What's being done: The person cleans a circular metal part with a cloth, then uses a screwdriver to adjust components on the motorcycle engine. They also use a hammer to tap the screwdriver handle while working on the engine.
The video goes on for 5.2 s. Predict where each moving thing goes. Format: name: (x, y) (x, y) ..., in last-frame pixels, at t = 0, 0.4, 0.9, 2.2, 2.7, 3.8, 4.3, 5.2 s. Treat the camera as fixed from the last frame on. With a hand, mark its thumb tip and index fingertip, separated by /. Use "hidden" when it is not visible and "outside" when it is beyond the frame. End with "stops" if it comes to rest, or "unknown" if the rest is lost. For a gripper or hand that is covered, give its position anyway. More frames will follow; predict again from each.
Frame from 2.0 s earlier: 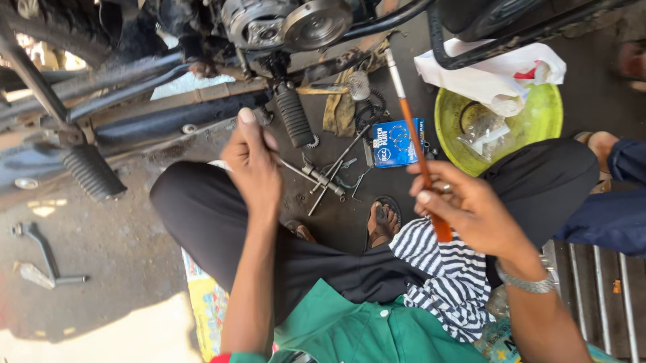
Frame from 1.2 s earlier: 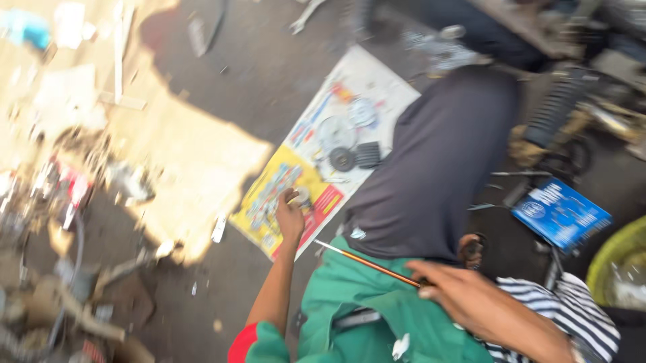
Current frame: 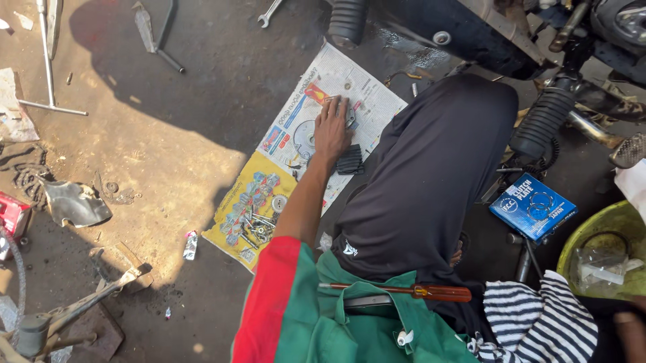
round metal cover plate: (342, 113) (322, 111) (254, 194) (453, 179) (462, 180) (492, 239) (518, 269) (512, 226)
black-and-white striped cloth: (535, 321) (535, 321) (535, 321) (535, 321) (535, 321) (622, 281) (573, 337) outside
left hand: (353, 132)/(348, 90) (338, 107)/(330, 80) (240, 173)/(247, 170) (523, 159)/(554, 188) (523, 160)/(558, 185) (625, 238)/outside outside outside
right hand: (585, 315)/(604, 285) (520, 332)/(531, 307) (523, 293)/(530, 291) (507, 222)/(527, 212) (529, 234)/(561, 211) (597, 338)/(632, 339) outside outside

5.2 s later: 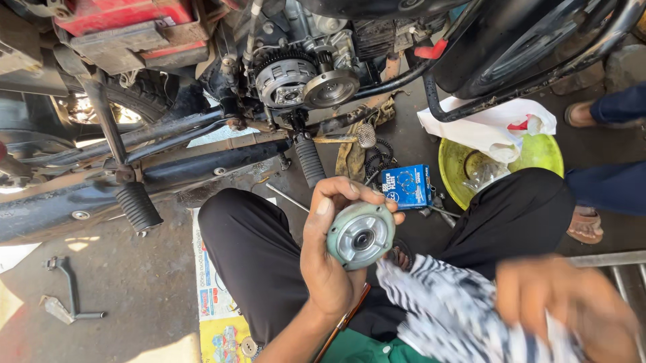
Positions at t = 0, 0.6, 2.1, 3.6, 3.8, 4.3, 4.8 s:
round metal cover plate: (361, 236) (367, 230) (374, 274) (298, 169) (300, 165) (301, 160) (337, 189)
black-and-white striped cloth: (464, 313) (444, 310) (456, 320) stops
blue clutch plate box: (406, 187) (406, 187) (406, 187) (419, 196) stops
left hand: (321, 200)/(354, 197) (331, 198)/(364, 192) (326, 230)/(365, 231) (265, 158)/(306, 142) (266, 156)/(309, 140) (266, 150)/(312, 135) (325, 176)/(354, 183)
right hand: (540, 310)/(527, 329) (456, 319)/(451, 301) (425, 288)/(451, 274) (366, 201)/(379, 199) (366, 200)/(378, 200) (360, 196)/(373, 203) (400, 195)/(396, 186)

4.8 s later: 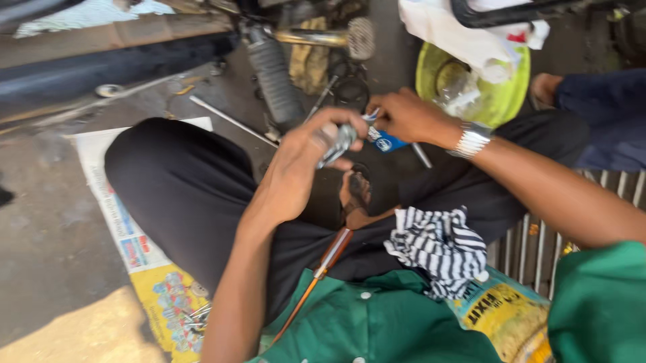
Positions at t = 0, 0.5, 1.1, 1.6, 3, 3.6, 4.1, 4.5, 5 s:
round metal cover plate: (338, 144) (395, 245) (413, 252) (424, 246) (351, 179) (340, 190) (334, 180) (334, 179) (336, 191)
flat metal cutter blade: (370, 117) (452, 240) (449, 240) (462, 236) (387, 142) (375, 150) (363, 139) (366, 138) (371, 159)
left hand: (326, 129)/(357, 133) (404, 275)/(403, 241) (425, 266)/(422, 245) (433, 256)/(429, 237) (377, 181)/(376, 170) (373, 180)/(371, 176) (363, 173)/(363, 164) (361, 173)/(360, 162) (365, 187)/(362, 179)
right hand: (376, 124)/(371, 112) (454, 246)/(447, 230) (444, 256)/(446, 247) (468, 248)/(460, 234) (375, 158)/(371, 154) (463, 76)/(452, 101) (413, 104)/(401, 123) (360, 169)/(353, 151) (420, 98)/(409, 104)

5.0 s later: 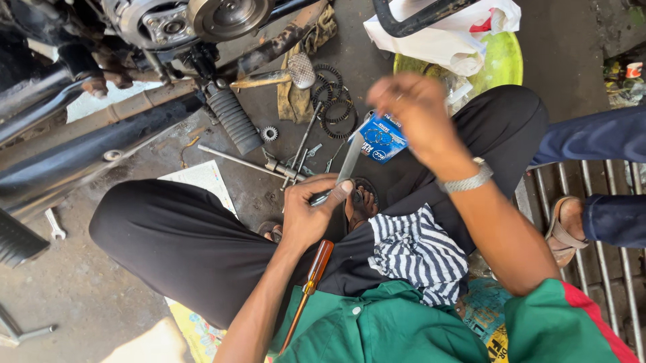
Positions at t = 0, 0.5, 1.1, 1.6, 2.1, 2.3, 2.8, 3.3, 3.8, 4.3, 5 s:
round metal cover plate: (322, 197) (314, 181) (281, 222) (301, 250) (299, 252) (302, 251) (302, 244) (305, 245) (308, 242) (305, 233) (300, 234)
flat metal cutter blade: (350, 159) (332, 139) (328, 207) (338, 231) (344, 225) (347, 227) (344, 223) (349, 227) (346, 223) (346, 218) (339, 219)
left hand: (349, 187)/(347, 181) (337, 170)/(336, 164) (239, 227)/(278, 163) (235, 267)/(319, 189) (257, 291)/(320, 188) (262, 286)/(320, 187) (276, 278)/(309, 183) (281, 297)/(311, 189) (312, 313)/(311, 194) (313, 302)/(299, 178) (312, 308)/(293, 186)
right hand: (377, 90)/(372, 98) (334, 144)/(328, 139) (352, 216)/(336, 194) (357, 219)/(348, 216) (366, 233)/(356, 210) (369, 235)/(360, 213) (367, 236)/(362, 211) (374, 236)/(366, 212) (369, 239)/(363, 211) (369, 231)/(366, 206) (371, 227)/(362, 209)

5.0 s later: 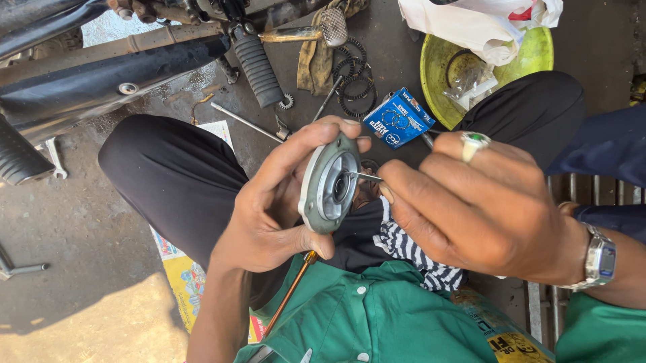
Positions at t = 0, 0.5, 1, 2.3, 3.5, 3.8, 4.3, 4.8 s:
round metal cover plate: (331, 185) (332, 184) (337, 182) (328, 178) (335, 169) (335, 170) (329, 169) (332, 163)
flat metal cutter blade: (370, 177) (371, 175) (374, 171) (368, 171) (370, 167) (372, 166) (368, 160) (372, 156)
left hand: (333, 258)/(331, 137) (342, 247)/(329, 147) (348, 244)/(331, 147) (355, 236)/(318, 144) (334, 235)/(325, 123) (340, 241)/(327, 135) (318, 240)/(317, 118) (335, 233)/(323, 113)
right hand: (401, 191)/(397, 168) (389, 194)/(386, 166) (394, 196)/(393, 165) (388, 190)/(384, 157) (389, 192)/(392, 161) (394, 199)/(392, 171) (401, 174)/(393, 147) (395, 174)/(393, 149)

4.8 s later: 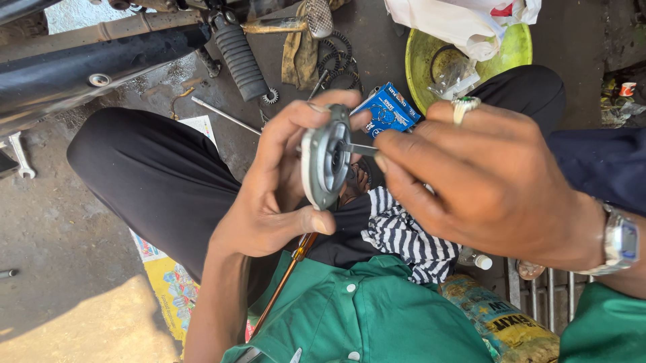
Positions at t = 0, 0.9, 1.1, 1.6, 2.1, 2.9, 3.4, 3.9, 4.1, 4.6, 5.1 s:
round metal cover plate: (327, 157) (318, 160) (321, 159) (323, 142) (324, 133) (325, 123) (321, 132) (326, 117) (356, 108) (357, 105) (314, 118)
flat metal cutter blade: (366, 150) (353, 171) (360, 171) (360, 152) (359, 144) (352, 139) (356, 137) (387, 104) (471, 60) (473, 64) (362, 139)
left hand: (332, 228)/(316, 106) (294, 222)/(321, 96) (295, 224)/(326, 97) (295, 190)/(332, 87) (301, 176)/(334, 80) (301, 169)/(333, 79) (314, 190)/(324, 78) (343, 185)/(325, 61) (357, 155)/(370, 61) (342, 136)/(379, 69) (314, 173)/(304, 64)
right hand: (390, 168)/(388, 143) (390, 176)/(370, 155) (381, 182)/(373, 162) (380, 172)/(370, 145) (374, 161)/(363, 134) (382, 158)/(373, 138) (378, 154)/(374, 133) (415, 116)/(416, 101) (486, 65)/(488, 63) (482, 73)/(476, 78) (368, 142)/(365, 135)

